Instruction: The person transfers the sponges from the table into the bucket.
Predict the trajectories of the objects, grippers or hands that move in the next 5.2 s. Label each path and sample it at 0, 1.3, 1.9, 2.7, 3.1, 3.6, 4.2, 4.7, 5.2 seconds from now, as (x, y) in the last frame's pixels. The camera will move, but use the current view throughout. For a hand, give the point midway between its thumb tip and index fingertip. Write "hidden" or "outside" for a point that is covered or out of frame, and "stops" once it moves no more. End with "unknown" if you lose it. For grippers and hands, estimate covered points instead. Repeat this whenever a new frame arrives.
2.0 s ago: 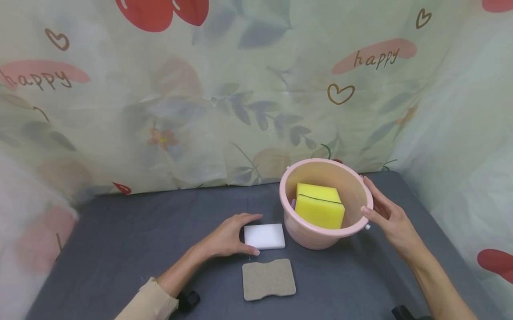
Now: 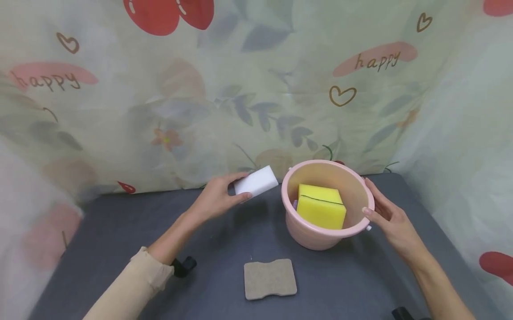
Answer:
white rectangular sponge: (256, 182) (305, 176) (324, 181) (327, 189) stops
left hand: (251, 185) (296, 176) (315, 180) (317, 178) (305, 180) (284, 188) (270, 220) (270, 251) (271, 273)

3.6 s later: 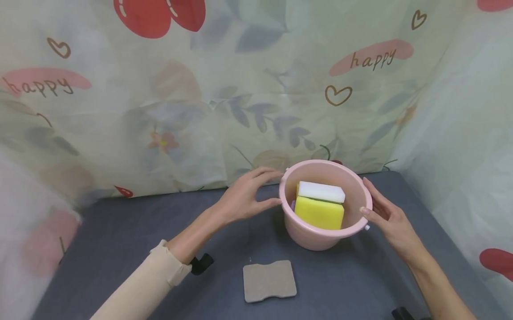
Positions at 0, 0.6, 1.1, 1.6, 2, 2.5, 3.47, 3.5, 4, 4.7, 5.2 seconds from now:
gray-topped wavy sponge: (269, 281) (269, 281) (269, 281) (269, 281) (270, 280) (271, 280) (275, 255) (275, 253) (278, 242) (295, 218) (302, 193)
left hand: (281, 189) (268, 221) (268, 252) (270, 275) (270, 283) (271, 281) (269, 258) (269, 256) (271, 244) (284, 217) (291, 196)

